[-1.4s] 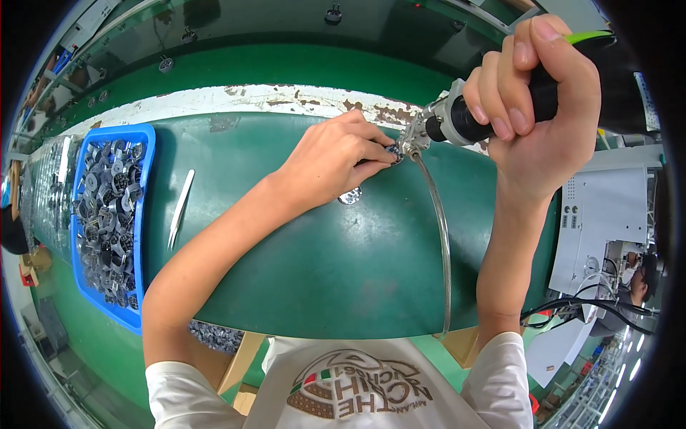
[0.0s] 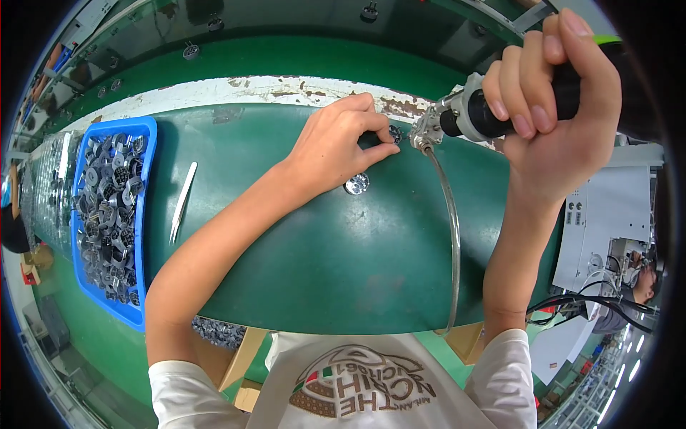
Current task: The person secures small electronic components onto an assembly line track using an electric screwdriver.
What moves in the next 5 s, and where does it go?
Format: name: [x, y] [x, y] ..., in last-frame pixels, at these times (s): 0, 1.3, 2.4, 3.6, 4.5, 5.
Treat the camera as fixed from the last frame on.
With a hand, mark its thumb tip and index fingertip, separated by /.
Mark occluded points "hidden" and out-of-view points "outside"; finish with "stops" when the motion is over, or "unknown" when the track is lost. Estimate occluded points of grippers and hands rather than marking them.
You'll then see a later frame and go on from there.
black electric screwdriver: [525, 102] [570, 156] [584, 105] [515, 92] [545, 106] [513, 97]
round electronic component: [391, 134] [376, 178] [338, 210] stops
round electronic component: [191, 50] [191, 50] [225, 46] [401, 146] [392, 135] [388, 131]
left hand: [385, 149]/[374, 139] [371, 178]/[371, 167] [245, 43]/[239, 42] [385, 165]/[387, 152] [386, 149]/[383, 143] [381, 144]/[380, 137]

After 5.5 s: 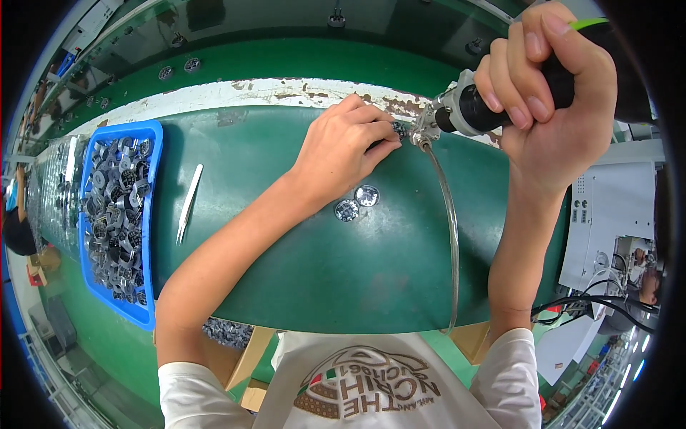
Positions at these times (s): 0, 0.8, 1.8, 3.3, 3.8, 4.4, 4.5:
black electric screwdriver: [511, 82] [499, 63] [596, 113] [489, 70] [534, 81] [512, 87] [512, 85]
round electronic component: [397, 131] [398, 130] [386, 208] stops
round electronic component: [337, 18] [337, 18] [378, 22] [396, 142] [405, 141] [392, 134] [394, 134]
left hand: [391, 145]/[389, 136] [392, 145]/[388, 137] [386, 33]/[369, 13] [386, 158]/[395, 147] [390, 154]/[395, 145] [388, 148]/[385, 138] [388, 148]/[385, 138]

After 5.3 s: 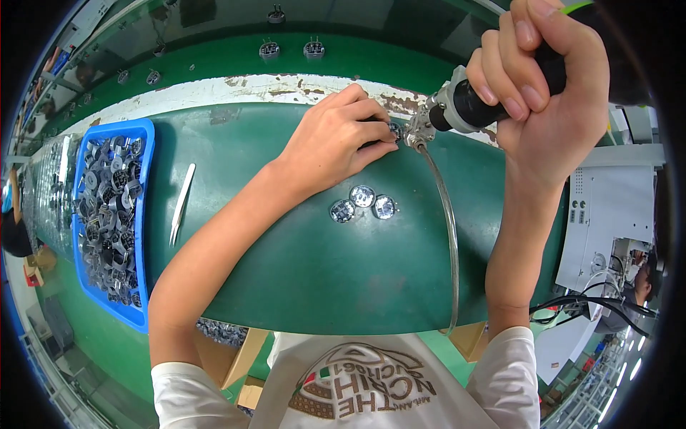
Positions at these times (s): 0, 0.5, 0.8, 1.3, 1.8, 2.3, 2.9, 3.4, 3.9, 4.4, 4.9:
black electric screwdriver: [508, 86] [522, 77] [594, 150] [604, 134] [607, 127] [541, 103] [501, 91] [492, 80] [549, 114] [520, 109] [505, 96]
round electronic component: [391, 133] [389, 133] [390, 147] [388, 180] [382, 185] stops
round electronic component: [313, 48] [313, 48] [313, 48] [313, 48] [375, 57] [421, 141] [405, 140] [401, 139] [399, 136] stops
right hand: [585, 24]/[561, 74] [588, 22]/[564, 41] unknown

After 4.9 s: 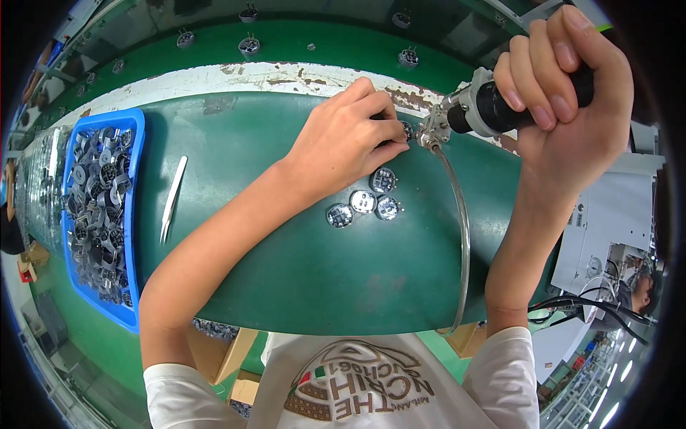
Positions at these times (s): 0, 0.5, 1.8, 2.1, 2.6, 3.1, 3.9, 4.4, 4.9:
black electric screwdriver: [525, 99] [604, 178] [606, 142] [573, 123] [533, 97] [526, 96] [527, 65] [573, 111] [539, 107]
round electronic component: [404, 131] [402, 143] [393, 172] stops
round electronic component: [408, 58] [408, 58] [400, 124] [408, 135] [408, 134] [407, 133] [413, 135] [400, 129] [399, 126]
left hand: [398, 145]/[396, 136] [387, 153]/[386, 142] [381, 134]/[393, 127] [388, 149]/[400, 140] [390, 149]/[402, 140] [389, 149]/[402, 140] [394, 148]/[407, 139] [391, 144]/[390, 134] [393, 141]/[387, 130]

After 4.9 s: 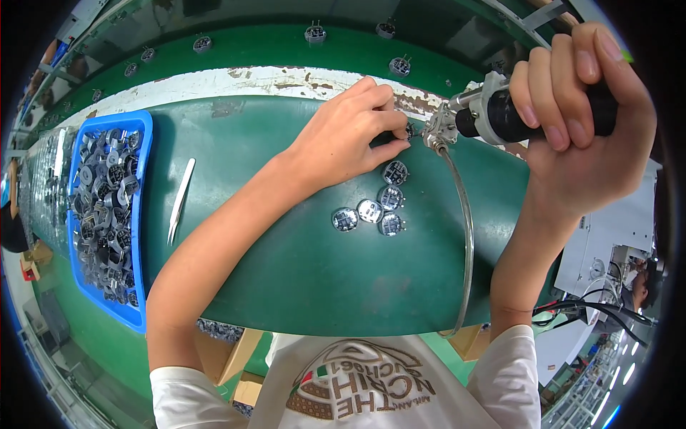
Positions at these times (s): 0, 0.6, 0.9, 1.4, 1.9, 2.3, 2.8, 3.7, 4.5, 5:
black electric screwdriver: [538, 113] [528, 109] [520, 102] [515, 86] [605, 160] [622, 151] [603, 145] [537, 105] [526, 79] [582, 117]
round electronic component: [405, 131] [405, 131] [407, 131] [405, 129] [404, 154] [398, 167] stops
round electronic component: [315, 32] [315, 32] [315, 32] [315, 32] [315, 32] [389, 43] [440, 133] [419, 130] [419, 130] [414, 126]
left hand: [399, 145]/[393, 135] [399, 144]/[394, 136] [402, 143]/[397, 135] [397, 143]/[392, 135] [382, 160]/[381, 141] [387, 54]/[375, 43] [404, 141]/[412, 133] [390, 151]/[403, 142] [394, 151]/[408, 141] [400, 146]/[400, 137]
right hand: [603, 42]/[589, 65] [594, 37]/[573, 62] [585, 22]/[564, 54] unknown

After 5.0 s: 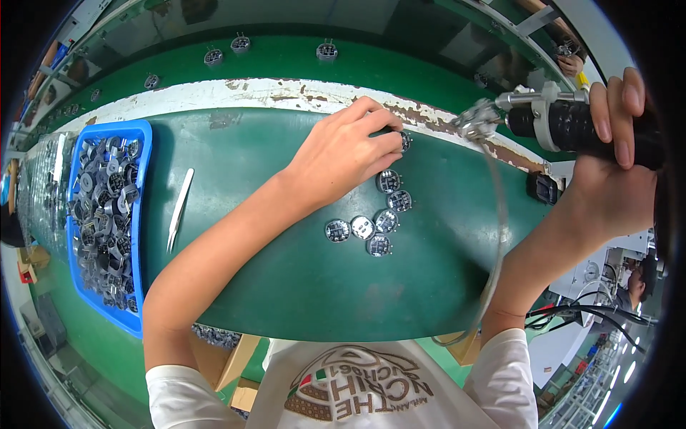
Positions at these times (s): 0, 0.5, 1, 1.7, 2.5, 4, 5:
black electric screwdriver: [570, 125] [531, 109] [521, 108] [542, 130] [547, 129] [513, 108] [579, 137]
round electronic component: [402, 140] [399, 140] [401, 138] [397, 137] [396, 139] [402, 138] [386, 160]
left hand: [393, 155]/[393, 147] [393, 153]/[388, 144] [393, 153]/[390, 144] [388, 145]/[390, 136] [390, 144]/[394, 134] [389, 150]/[390, 140] [358, 65]/[327, 35]

